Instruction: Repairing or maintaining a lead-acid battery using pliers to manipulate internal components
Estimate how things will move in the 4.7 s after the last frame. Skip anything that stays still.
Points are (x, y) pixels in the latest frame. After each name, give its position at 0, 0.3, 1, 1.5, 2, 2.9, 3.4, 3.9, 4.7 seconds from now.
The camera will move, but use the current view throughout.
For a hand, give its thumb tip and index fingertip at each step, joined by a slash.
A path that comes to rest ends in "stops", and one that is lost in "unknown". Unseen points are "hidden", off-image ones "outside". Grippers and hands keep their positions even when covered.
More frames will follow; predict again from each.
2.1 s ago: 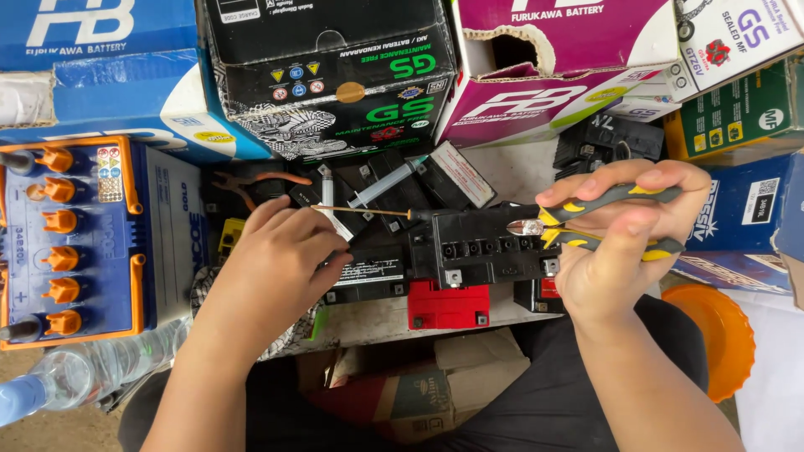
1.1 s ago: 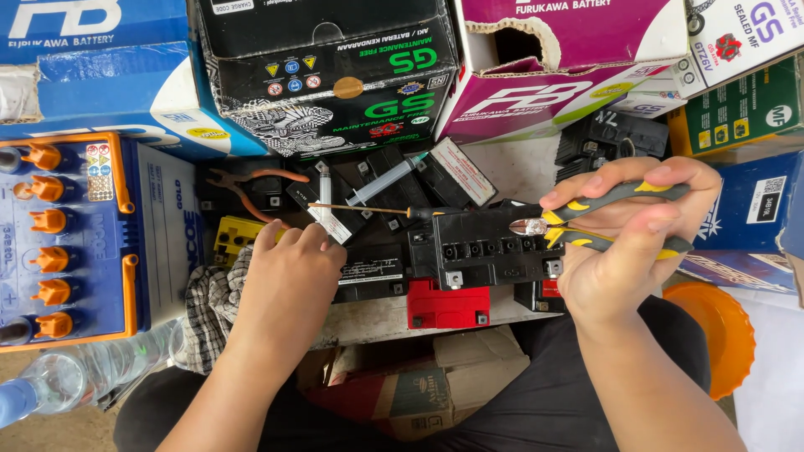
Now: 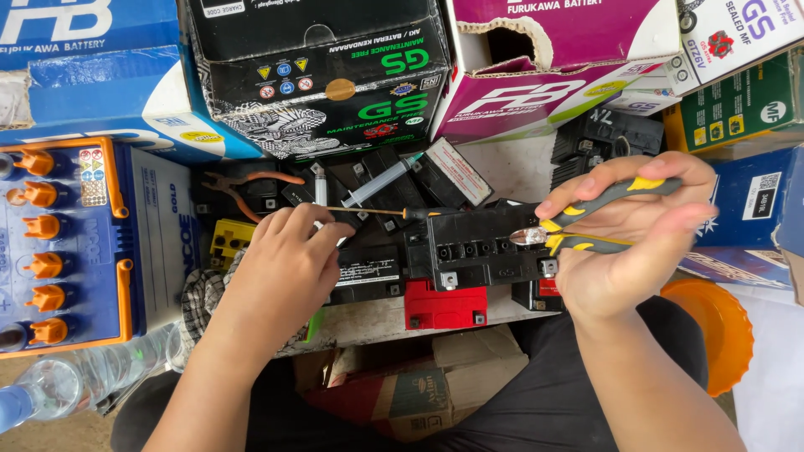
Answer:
yellow and grey cutting pliers: (573, 229) (609, 213) (610, 220) (608, 220) (604, 224) (596, 223) (597, 228) (588, 233) (593, 211)
left hand: (328, 253)/(346, 229) (401, 283)/(400, 235) (446, 297)/(444, 250) stops
right hand: (706, 212)/(645, 174) (734, 162)/(681, 125) (699, 177)/(705, 183) (713, 179)/(667, 194) (698, 192)/(658, 211) (702, 190)/(640, 189) (679, 214)/(680, 156) (649, 237)/(592, 173) (694, 149)/(630, 133)

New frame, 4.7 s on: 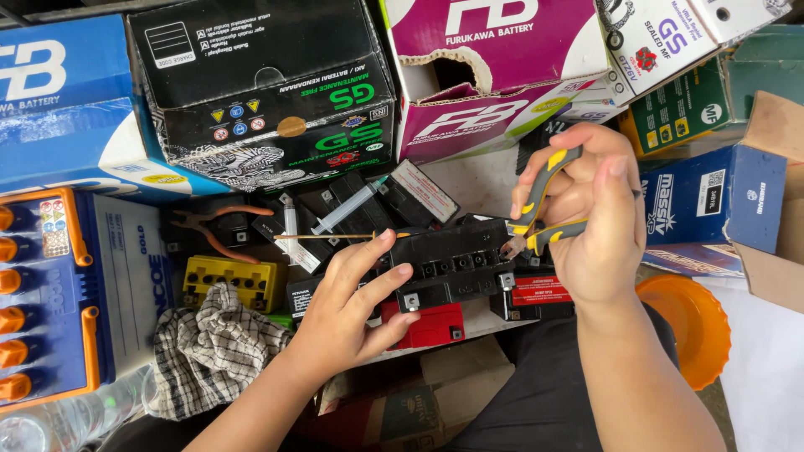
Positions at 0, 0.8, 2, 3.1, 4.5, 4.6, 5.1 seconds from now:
yellow and grey cutting pliers: (536, 222) (539, 235) (539, 231) (538, 231) (536, 240) (531, 244) (515, 258)
left hand: (415, 313)/(406, 270) (414, 312)/(406, 268) (415, 312)/(407, 269) (416, 310)/(407, 267) (440, 317)/(432, 275) (452, 312)/(443, 270) (462, 302)/(462, 288)
right hand: (614, 161)/(563, 148) (612, 201)/(566, 176) (620, 187)/(571, 162) (618, 196)/(582, 166) (620, 167)/(582, 184) (624, 177)/(584, 191) (619, 201)/(576, 201)

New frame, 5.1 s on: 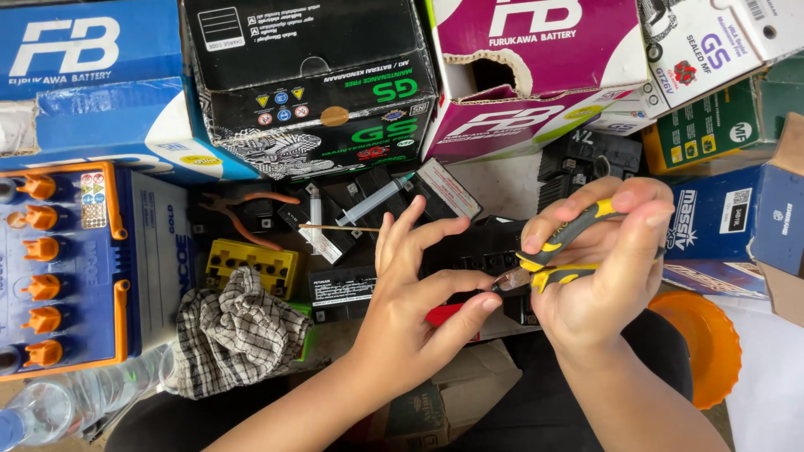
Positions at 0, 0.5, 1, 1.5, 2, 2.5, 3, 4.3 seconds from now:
yellow and grey cutting pliers: (550, 261) (558, 254) (558, 244) (557, 244) (557, 246) (588, 222) (558, 171) hidden
left hand: (491, 301)/(492, 288) (417, 277)/(419, 267) (310, 281)/(314, 282) (278, 303)/(307, 290) (282, 297)/(311, 279) (301, 262)/(326, 239) (380, 273)/(382, 247) (347, 234)/(355, 211)
right hand: (665, 210)/(615, 208) (689, 226)/(636, 192) (667, 204)/(624, 186) (666, 202)/(623, 185) (669, 202)/(627, 184) (737, 187)/(654, 158) (555, 151)/(564, 134) (527, 241)/(532, 220)

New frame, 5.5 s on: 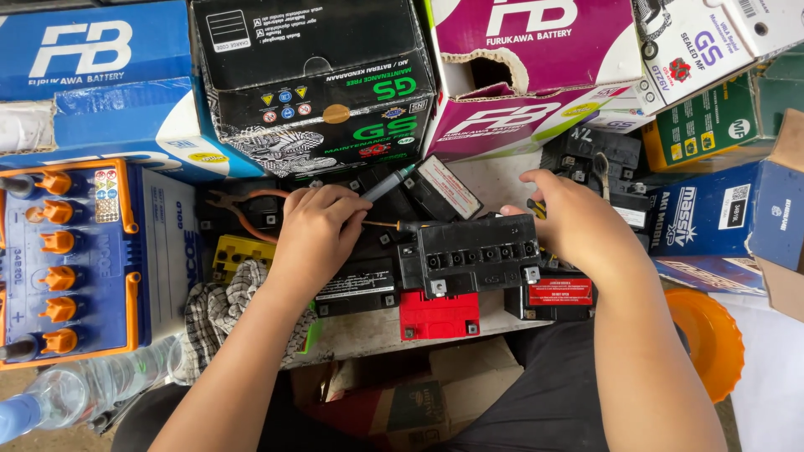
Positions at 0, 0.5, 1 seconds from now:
yellow and grey cutting pliers: (538, 208) (537, 208) (552, 236)
right hand: (504, 211)/(526, 179) (499, 203)/(518, 175) (528, 188)/(534, 160)

